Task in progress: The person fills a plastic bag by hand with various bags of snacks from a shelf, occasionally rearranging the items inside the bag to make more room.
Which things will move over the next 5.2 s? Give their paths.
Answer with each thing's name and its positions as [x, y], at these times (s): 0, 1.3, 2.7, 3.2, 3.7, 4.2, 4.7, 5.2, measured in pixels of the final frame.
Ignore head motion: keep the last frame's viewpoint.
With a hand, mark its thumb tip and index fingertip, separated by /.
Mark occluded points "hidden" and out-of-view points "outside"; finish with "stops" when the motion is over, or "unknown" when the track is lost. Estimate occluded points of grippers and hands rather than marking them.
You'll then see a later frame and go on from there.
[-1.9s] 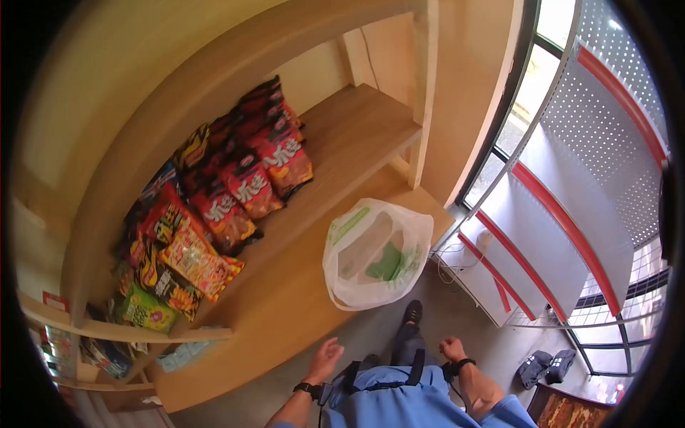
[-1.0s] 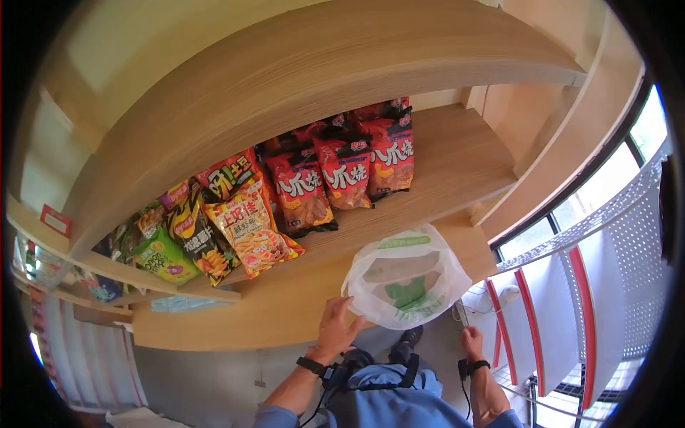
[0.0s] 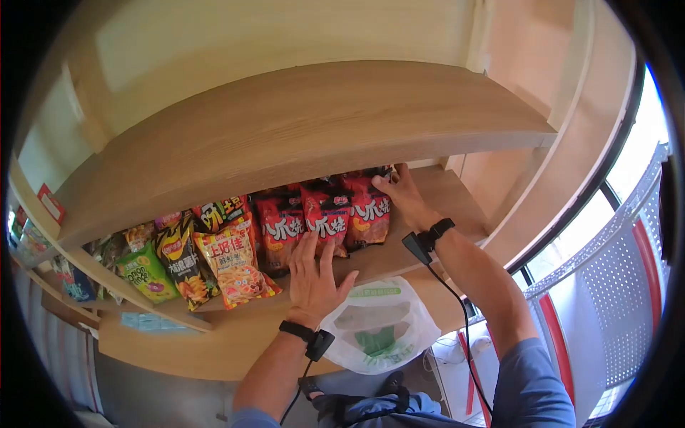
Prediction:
white plastic shopping bag: [379, 325] [379, 325] [379, 325] [379, 325] [388, 317] stops
bunch of red and orange snack bags: [368, 210] [370, 215] [439, 315] [400, 318] [391, 303] [389, 301] [401, 290] [406, 294]
right hand: [372, 180]/[392, 159] [361, 173]/[367, 159] [441, 297]/[427, 296] [412, 296]/[404, 296] [398, 310]/[416, 303] [378, 312]/[378, 317] [411, 288]/[412, 286] [417, 273]/[420, 265]

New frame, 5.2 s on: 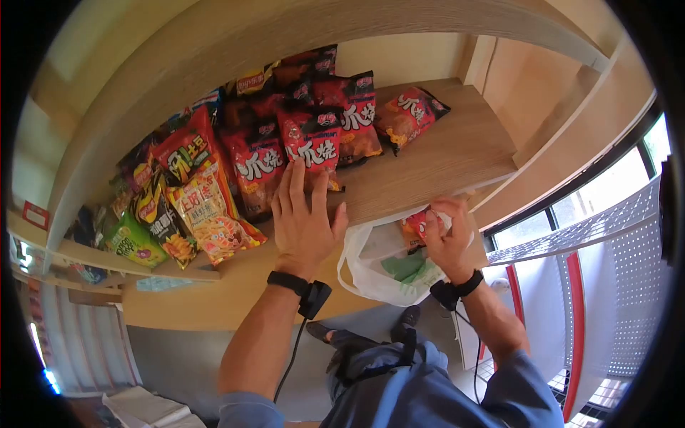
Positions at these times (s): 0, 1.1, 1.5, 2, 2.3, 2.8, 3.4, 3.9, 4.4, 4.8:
pair of red snack bags: [356, 118] [371, 134] [386, 142] [370, 138] [360, 142] [371, 157] [442, 234] [411, 246] [404, 233] [406, 229]
right hand: [431, 213]/[434, 203] [387, 65]/[357, 79] [442, 91]/[400, 99] [405, 110]/[387, 108] [350, 122]/[350, 120] [363, 137]/[370, 113] [461, 240]/[455, 213] [414, 235]/[410, 231] [389, 271]/[388, 248] [386, 250]/[389, 227]

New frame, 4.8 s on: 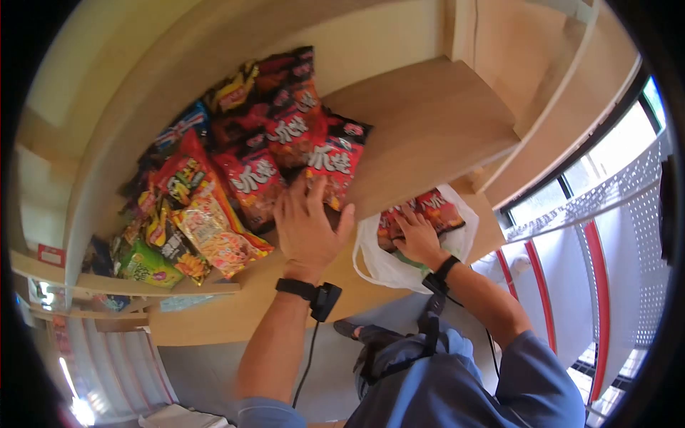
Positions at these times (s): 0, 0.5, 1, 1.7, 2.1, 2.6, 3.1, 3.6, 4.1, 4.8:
pair of red snack bags: [415, 218] [401, 225] [401, 225] [401, 225] [401, 225] [401, 225] [401, 225] [401, 225] hidden hidden
bunch of red snack bags: [335, 158] [335, 158] [311, 142] [304, 139] [305, 140] [333, 137] [457, 173] [445, 281] [412, 225] [407, 236]
left hand: [344, 206]/[318, 174] [345, 208]/[312, 177] [346, 207]/[298, 175] [344, 206]/[314, 170] [346, 206]/[325, 170] [344, 208]/[303, 176] [342, 207]/[310, 175] [345, 208]/[322, 178] [387, 265]/[373, 247] [364, 263]/[369, 258]
right hand: [398, 242]/[398, 218] [359, 198]/[373, 155] [303, 168]/[318, 107] [277, 119]/[296, 87] [282, 119]/[289, 96] [329, 119]/[330, 98] [485, 179]/[473, 158] [470, 269]/[455, 266] [428, 219]/[448, 200] [413, 267]/[417, 238]

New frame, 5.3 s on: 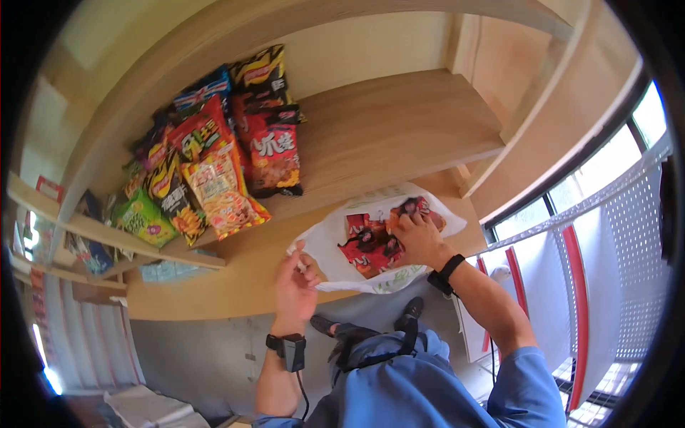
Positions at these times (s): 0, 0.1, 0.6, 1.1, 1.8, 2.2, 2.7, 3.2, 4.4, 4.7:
white plastic shopping bag: [377, 241] [376, 243] [367, 250] [370, 245] [370, 245] [370, 245] [370, 245] [370, 245] [383, 237] [368, 237]
bunch of red snack bags: [380, 241] [373, 247] [363, 254] [363, 254] [363, 254] [363, 254] [363, 254] [363, 254] hidden hidden
bunch of red, orange and black-yellow snack bags: [270, 139] [270, 139] [270, 139] [264, 140] [288, 130] [373, 167] [427, 258] [445, 264] [401, 263] [393, 274]
yellow-orange Oishi prawn cracker bag: [224, 193] [224, 193] [224, 193] [224, 193] [224, 193] [243, 234] [275, 238] [375, 255] [325, 220] [325, 220]
left hand: [291, 253]/[299, 242] [302, 257]/[309, 248] [316, 272]/[314, 263] [303, 313]/[300, 304] [286, 319]/[287, 313] [241, 248]/[255, 234] [264, 249]/[283, 243] [357, 258]/[373, 264] [332, 266]/[322, 259] [311, 249]/[315, 234]
right hand: [396, 264]/[394, 231] [396, 270]/[392, 238] [332, 214]/[336, 182] [245, 97]/[283, 83] [305, 90]/[308, 97] [415, 123]/[417, 133] [449, 231]/[445, 233] [457, 243]/[454, 244] [416, 246]/[415, 250] [404, 253]/[403, 256]

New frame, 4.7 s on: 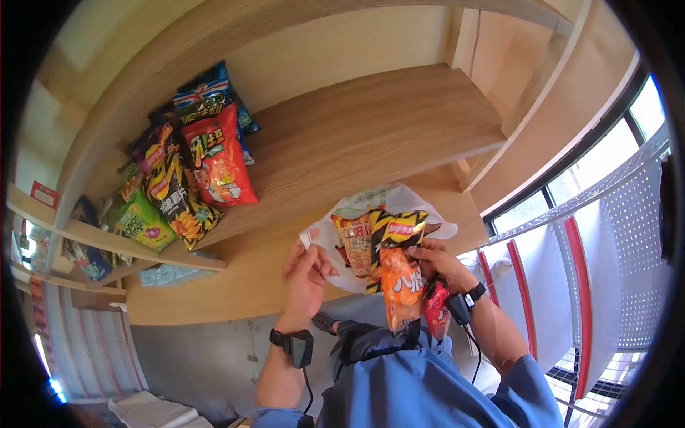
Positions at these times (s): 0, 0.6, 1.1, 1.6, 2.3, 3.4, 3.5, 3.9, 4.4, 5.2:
white plastic shopping bag: [375, 235] [369, 247] [349, 246] [350, 252] [342, 255] [336, 255] [335, 256] [336, 253] [335, 255] [320, 263]
bunch of red, orange and black-yellow snack bags: [405, 273] [365, 285] [321, 248] [305, 269] [305, 269] [305, 269] [305, 269] [305, 269] [305, 267] [311, 279]
yellow-orange Oishi prawn cracker bag: [355, 238] [355, 238] [355, 238] [355, 238] [355, 238] [332, 234] [330, 228] [331, 225] [322, 223] [287, 246]
left hand: [317, 249]/[321, 234] [316, 277]/[314, 247] [291, 263]/[300, 241] [302, 279]/[313, 268] [256, 273]/[270, 261] [251, 269]/[258, 256] [247, 268]/[254, 255] [255, 269]/[260, 254] [247, 275]/[251, 261] [221, 279]/[231, 264]
right hand: [410, 250]/[408, 253] [353, 260]/[362, 263] [326, 220]/[339, 221] [373, 188]/[369, 187] [406, 208]/[406, 199] [346, 247]/[349, 228] [349, 242]/[355, 225] [347, 240]/[355, 215] [339, 252]/[333, 218] [331, 289]/[310, 263]

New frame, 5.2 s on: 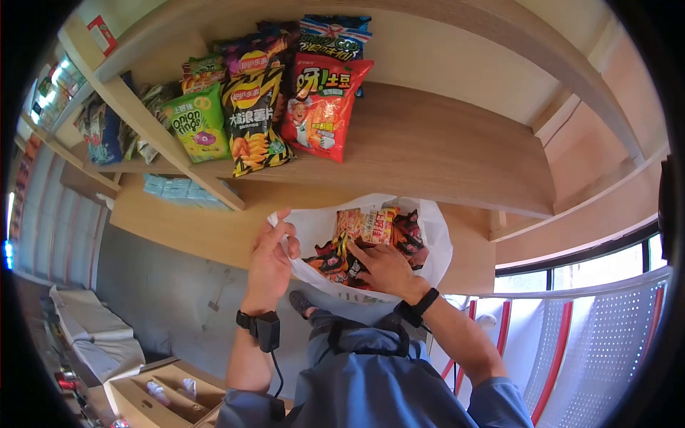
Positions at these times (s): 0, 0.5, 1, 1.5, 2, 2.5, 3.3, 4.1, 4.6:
white plastic shopping bag: [367, 248] [324, 241] [318, 234] [322, 235] [322, 235] [322, 235] [322, 235] [305, 242] [308, 239]
bunch of red, orange and black-yellow snack bags: [345, 260] [304, 240] stops
bunch of red and blue chip bags: [324, 98] [324, 98] [324, 98] [322, 98] [328, 97] [329, 103] [376, 104] [364, 229] [351, 240]
left hand: [274, 223]/[288, 212] [242, 204]/[244, 192] [243, 231]/[228, 214] [238, 262]/[222, 246] [218, 262]/[209, 250] [244, 260]/[233, 247] [259, 277]/[247, 264] [279, 254]/[257, 235] [302, 262]/[292, 256]
right hand: [361, 277]/[353, 244] [393, 253]/[396, 233] [369, 219]/[383, 184] [316, 90]/[350, 79] [321, 76]/[360, 60] [329, 65]/[343, 56] [396, 71]/[395, 67] [391, 215]/[392, 186] [371, 233]/[378, 221]

